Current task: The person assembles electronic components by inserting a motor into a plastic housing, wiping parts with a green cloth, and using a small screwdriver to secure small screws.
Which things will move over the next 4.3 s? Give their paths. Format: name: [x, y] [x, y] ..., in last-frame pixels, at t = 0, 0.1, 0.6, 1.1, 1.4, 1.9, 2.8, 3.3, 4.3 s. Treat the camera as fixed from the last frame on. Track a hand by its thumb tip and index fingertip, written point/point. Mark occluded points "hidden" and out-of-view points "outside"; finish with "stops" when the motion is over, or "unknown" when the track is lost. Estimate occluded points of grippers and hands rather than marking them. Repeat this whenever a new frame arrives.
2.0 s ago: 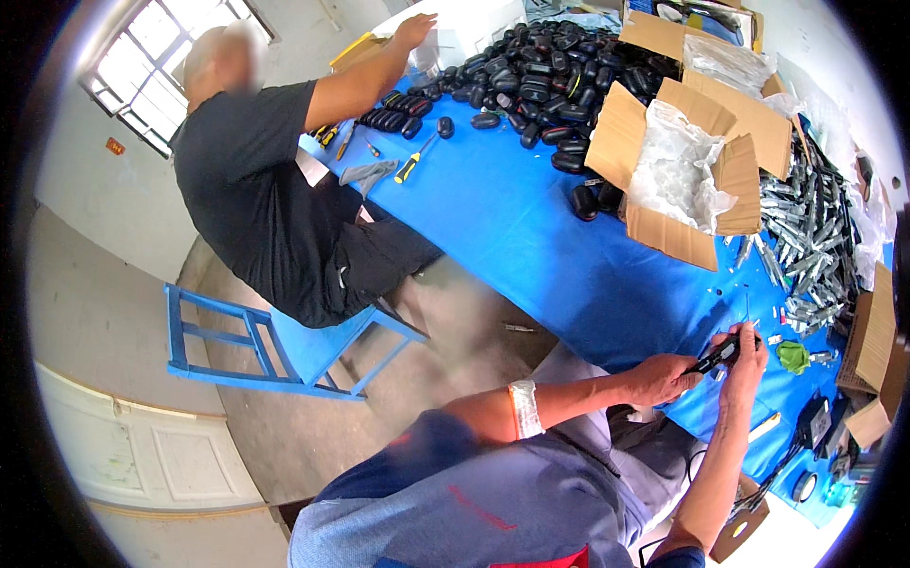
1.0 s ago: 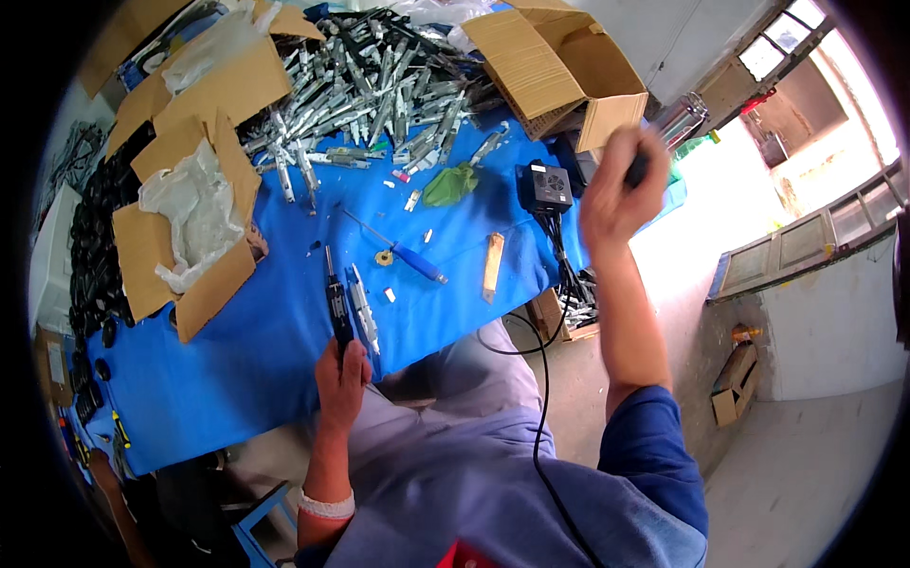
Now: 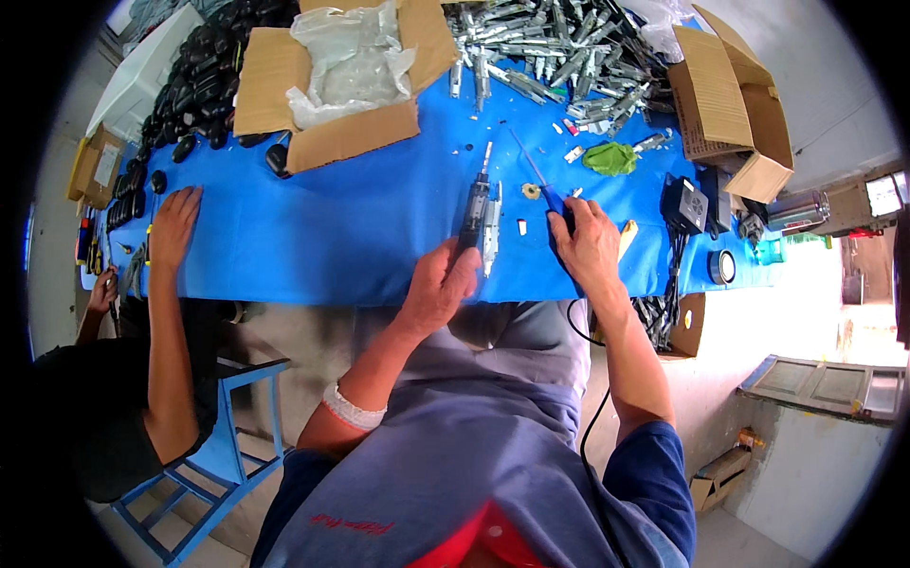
black electric tool body with metal shaft: [475, 210] [473, 210] [464, 216] [443, 210] [437, 207] [455, 207] [495, 217] [494, 225] [489, 222]
blue-handled screwdriver: [549, 193] [553, 195] [529, 217] [537, 225] [542, 222] [559, 220] [527, 211] [517, 204] [517, 204]
cardboard box with plastic liner: [346, 78] [346, 78] [346, 78] [346, 78] [346, 78] [346, 78] [346, 78] [346, 78] [361, 33]
left hand: [474, 252]/[474, 268] [472, 252]/[472, 269] [466, 254]/[466, 270] [449, 248]/[456, 267] [443, 244]/[452, 266] [457, 245]/[462, 268] [486, 255]/[489, 272] [487, 261]/[479, 280] [477, 260]/[480, 282]
right hand: [556, 216]/[568, 206] [560, 216]/[570, 209] [527, 242]/[538, 237] [532, 248]/[543, 244] [534, 245]/[545, 241] [542, 238]/[552, 232] [546, 224]/[556, 217] [529, 194]/[552, 163] [441, 21]/[453, 33]

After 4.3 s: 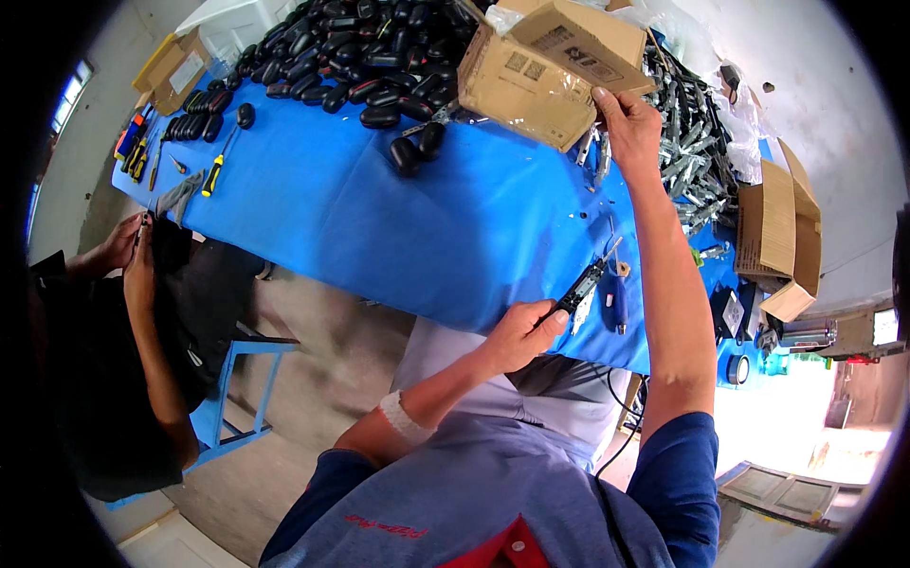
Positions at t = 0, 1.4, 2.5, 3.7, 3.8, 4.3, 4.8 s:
black electric tool body with metal shaft: [582, 287] [597, 292] [509, 261] stops
cardboard box with plastic liner: [547, 78] [514, 87] stops
open printed cardboard box: [779, 234] [779, 234] [753, 187] [820, 207] [819, 204] [796, 198] [799, 191]
left hand: [563, 317]/[556, 336] [576, 315]/[567, 333] [509, 286]/[498, 312] [507, 289]/[498, 311] stops
right hand: [597, 93]/[599, 105] [641, 238]/[644, 229] [750, 217]/[753, 219] [837, 213]/[834, 215] [833, 211]/[830, 210] [812, 200]/[809, 199] [815, 200]/[810, 203]

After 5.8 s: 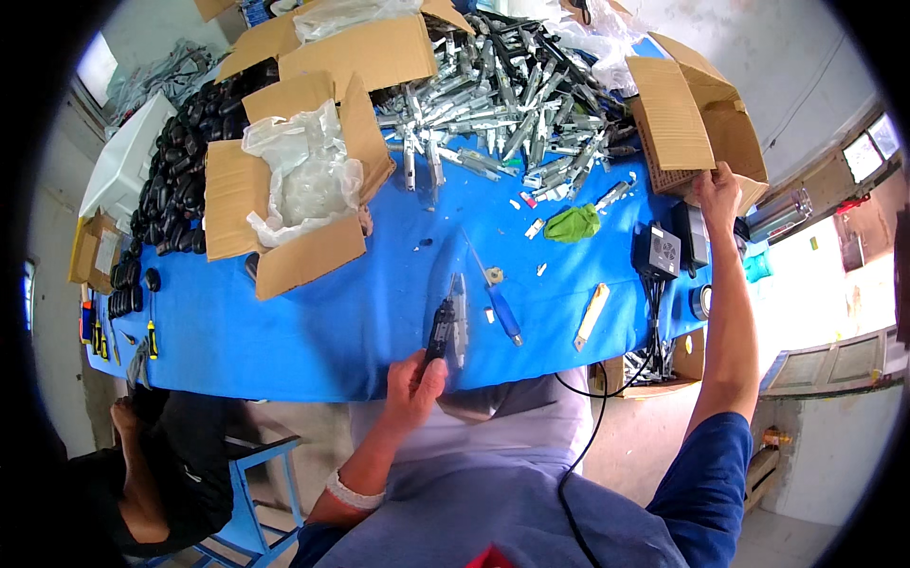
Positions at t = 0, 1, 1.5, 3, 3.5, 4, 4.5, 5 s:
black electric tool body with metal shaft: [439, 331] [458, 321] [460, 325] [442, 338] [438, 373] [411, 374] [414, 370] [433, 368]
open printed cardboard box: [694, 121] [695, 145] stops
left hand: [440, 362]/[440, 377] [454, 358]/[447, 369] [452, 355]/[457, 366] [427, 367]/[450, 396] [422, 374]/[446, 402] [400, 374]/[420, 395] [406, 376]/[420, 395] [422, 372]/[448, 399]
right hand: [705, 169]/[704, 172] [633, 198]/[626, 192] [543, 281]/[541, 282] [448, 338]/[441, 344] [445, 372]/[440, 373] [479, 364]/[479, 354] [485, 374]/[485, 367] [510, 400]/[518, 400]

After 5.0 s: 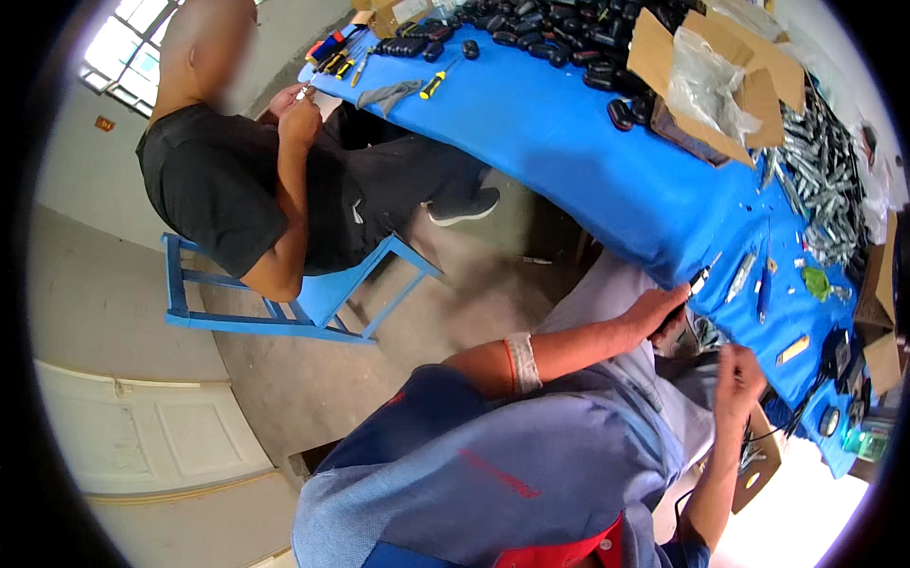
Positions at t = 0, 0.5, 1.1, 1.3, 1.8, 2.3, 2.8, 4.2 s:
right hand: [723, 353]/[724, 359] [782, 316]/[780, 320] [770, 318]/[777, 318] [768, 316]/[775, 317] [762, 315]/[771, 316] stops

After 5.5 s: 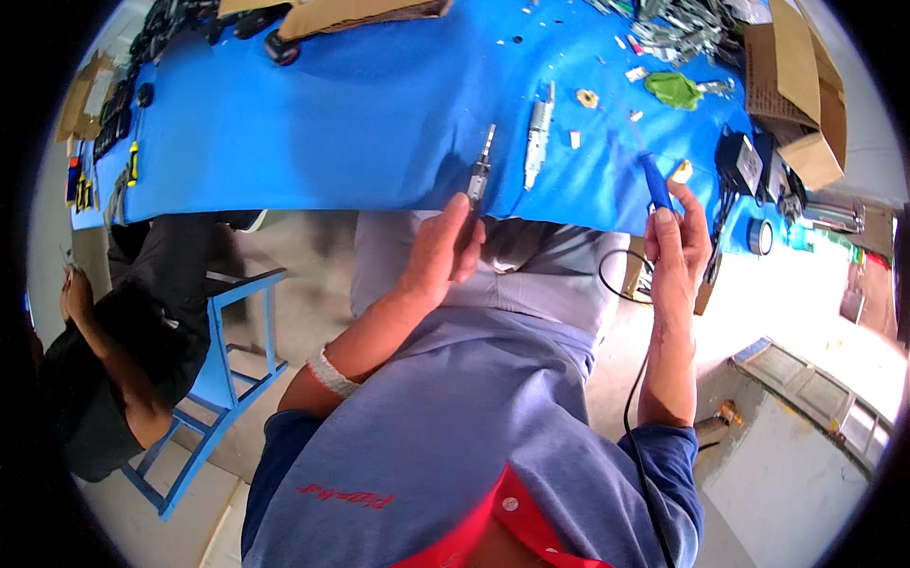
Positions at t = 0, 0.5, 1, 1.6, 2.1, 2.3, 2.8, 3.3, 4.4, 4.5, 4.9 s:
blue-handled screwdriver: [653, 177] [619, 243] [610, 229] [604, 223] [605, 227] [604, 227] [608, 228] [602, 225] [613, 205] stops
left hand: [458, 194]/[474, 240] [458, 196]/[472, 239] [460, 197]/[472, 241] [459, 196]/[471, 239] [463, 197]/[474, 239] [462, 196]/[473, 238] [462, 196]/[473, 239] [463, 195]/[476, 240] [471, 201]/[479, 245] stops
right hand: [666, 208]/[665, 189] [656, 271]/[658, 249] [649, 246]/[646, 229] [644, 239]/[641, 222] [650, 244]/[645, 226] [648, 244]/[642, 227] [650, 247]/[644, 230] [646, 244]/[641, 227] [670, 210]/[644, 207] [664, 208]/[643, 207] [649, 209]/[642, 203]

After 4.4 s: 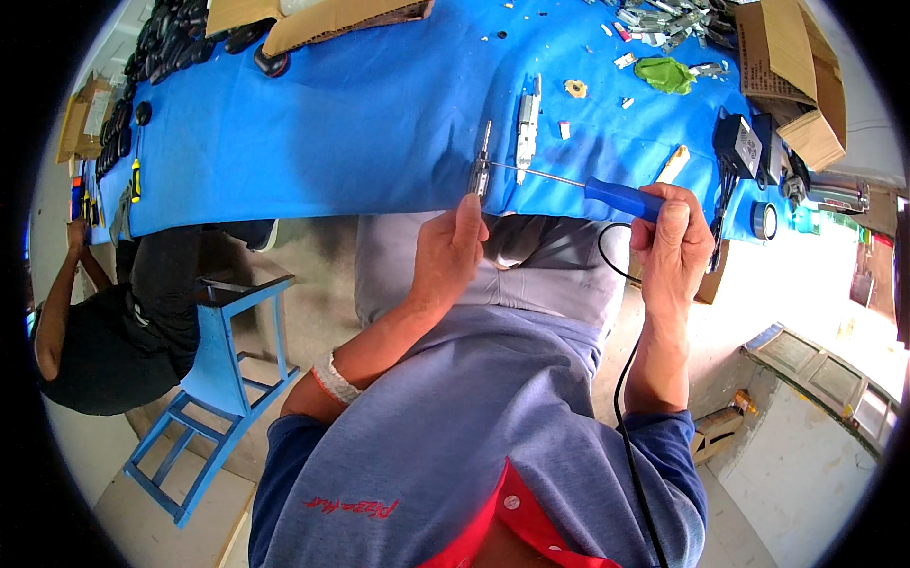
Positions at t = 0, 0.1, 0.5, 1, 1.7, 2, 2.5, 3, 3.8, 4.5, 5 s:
blue-handled screwdriver: [610, 195] [609, 195] [605, 191] [607, 188] [607, 172] [604, 172] [607, 162] stops
right hand: [668, 196]/[642, 195] [662, 194]/[642, 195] [647, 197]/[640, 191] [653, 186]/[644, 189] [650, 161]/[645, 173] [639, 172]/[638, 167] [655, 143]/[647, 166] [656, 152]/[643, 167] [648, 157]/[638, 168] [649, 148]/[639, 161] [662, 145]/[639, 162]

